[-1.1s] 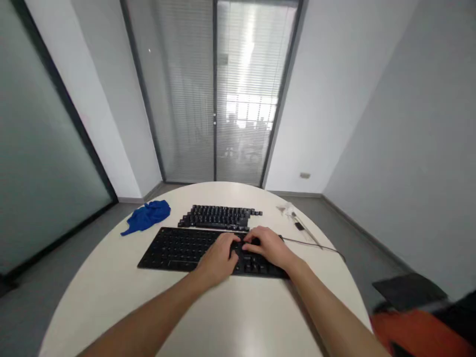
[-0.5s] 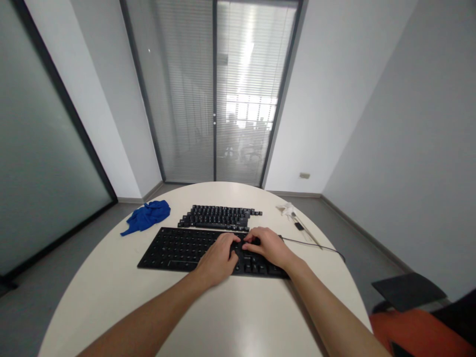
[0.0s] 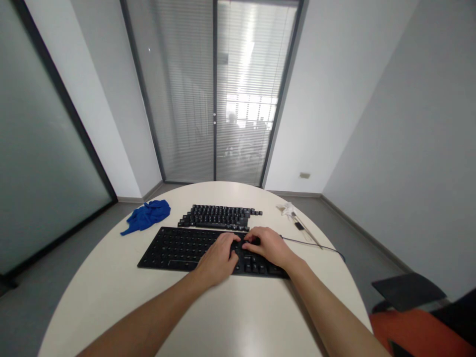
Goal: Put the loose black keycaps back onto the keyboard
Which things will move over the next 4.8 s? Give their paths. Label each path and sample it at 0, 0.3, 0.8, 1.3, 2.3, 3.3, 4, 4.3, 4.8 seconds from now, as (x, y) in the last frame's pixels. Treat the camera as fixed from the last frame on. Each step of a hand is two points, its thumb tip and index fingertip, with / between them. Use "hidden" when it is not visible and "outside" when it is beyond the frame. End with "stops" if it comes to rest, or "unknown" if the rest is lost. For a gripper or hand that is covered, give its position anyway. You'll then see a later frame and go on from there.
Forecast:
left hand: (232, 252)/(241, 242) (232, 252)/(241, 243) (232, 252)/(242, 242) (233, 254)/(244, 245) (233, 254)/(244, 244) (233, 253)/(245, 245) (235, 253)/(247, 249) stops

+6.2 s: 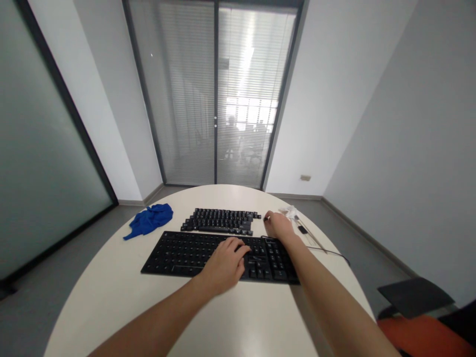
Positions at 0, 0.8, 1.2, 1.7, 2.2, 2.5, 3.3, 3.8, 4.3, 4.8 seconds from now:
black keycap: (266, 218) (262, 242) (261, 242) stops
right hand: (268, 221)/(265, 219) (266, 245)/(262, 244) (265, 246)/(260, 242) (265, 247)/(258, 245) (265, 246)/(261, 244) (263, 246)/(262, 244) (263, 246)/(262, 245) (263, 246)/(262, 246) (265, 242)/(261, 242) (266, 223)/(264, 215)

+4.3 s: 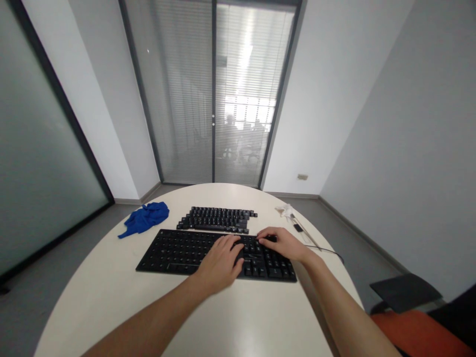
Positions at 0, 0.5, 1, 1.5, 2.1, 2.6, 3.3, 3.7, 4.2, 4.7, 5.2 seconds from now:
black keycap: (256, 214) (256, 214) (256, 215) (256, 223) (252, 239) (253, 241) (253, 241) (253, 241) (253, 243) (251, 244) hidden
left hand: (241, 259)/(245, 247) (241, 260)/(244, 247) (241, 259)/(245, 247) (240, 260)/(245, 246) (240, 259)/(249, 241) (238, 260)/(252, 242) (238, 260)/(252, 243) (247, 262)/(252, 244) (249, 266)/(252, 245) stops
right hand: (260, 240)/(257, 240) (263, 222)/(261, 214) (260, 220)/(257, 215) (258, 225)/(255, 222) (255, 243)/(251, 240) (255, 244)/(251, 241) (256, 241)/(252, 242) (255, 239)/(254, 242) (256, 242)/(254, 244) (255, 232)/(254, 232) (256, 219)/(254, 213)

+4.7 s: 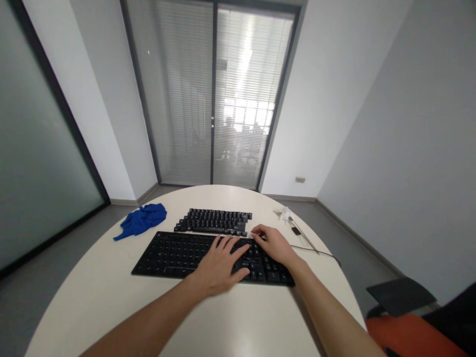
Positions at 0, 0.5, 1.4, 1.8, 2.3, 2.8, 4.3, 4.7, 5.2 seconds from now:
black keycap: (246, 215) (250, 216) (247, 235) (244, 242) (244, 244) (244, 244) (245, 245) (245, 246) hidden
left hand: (247, 270)/(249, 246) (248, 269)/(247, 245) (238, 261)/(242, 247) (237, 261)/(241, 246) (237, 261)/(243, 244) (238, 261)/(243, 247) (241, 264)/(245, 247) stops
right hand: (254, 235)/(252, 234) (254, 221)/(252, 215) (250, 238)/(246, 235) (247, 245)/(241, 242) (248, 246)/(243, 244) (247, 246)/(244, 246) (248, 243)/(245, 245) (248, 244)/(245, 248) (254, 230)/(251, 230)

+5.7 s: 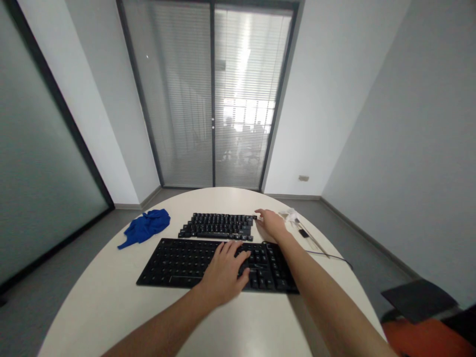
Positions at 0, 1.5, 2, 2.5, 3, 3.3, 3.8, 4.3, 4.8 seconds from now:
black keyboard: (222, 265) (222, 265) (222, 265) (222, 269) (216, 274) stops
black keycap: (255, 217) (261, 244) (261, 243) (260, 248) (259, 251) (259, 251) (259, 252) (257, 253) hidden
left hand: (246, 269)/(251, 255) (246, 270)/(251, 255) (248, 269)/(252, 254) (257, 269)/(254, 252) (259, 272)/(260, 250) (257, 272)/(259, 252) (259, 273)/(259, 253) (255, 269)/(257, 252) (255, 269)/(258, 251)
right hand: (258, 221)/(256, 213) (263, 245)/(260, 244) (264, 246)/(260, 246) (263, 251)/(261, 249) (261, 254)/(259, 252) (260, 252)/(258, 251) (260, 253)/(259, 256) (261, 236)/(259, 236) (258, 218)/(256, 217)

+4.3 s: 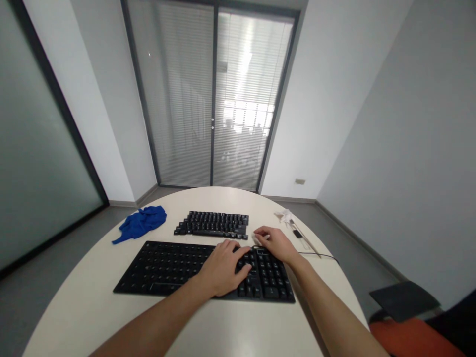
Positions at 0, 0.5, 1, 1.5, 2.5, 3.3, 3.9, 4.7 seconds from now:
black keycap: (246, 217) (246, 217) (244, 216) (244, 216) (256, 225) (258, 225) (241, 246) (247, 248)
black keycap: (242, 217) (242, 217) (242, 217) (242, 217) (255, 228) (258, 231) stops
left hand: (249, 266)/(251, 251) (249, 267)/(252, 249) (249, 268)/(252, 249) (249, 268)/(252, 249) (248, 267)/(252, 250) (244, 262)/(247, 250) (237, 256)/(242, 248) (240, 258)/(248, 250)
right hand: (256, 236)/(254, 235) (254, 218)/(252, 217) (244, 215)/(244, 215) (244, 216)/(245, 213) (256, 226)/(254, 227) (257, 229)/(256, 224) (240, 247)/(241, 246) (249, 251)/(245, 248)

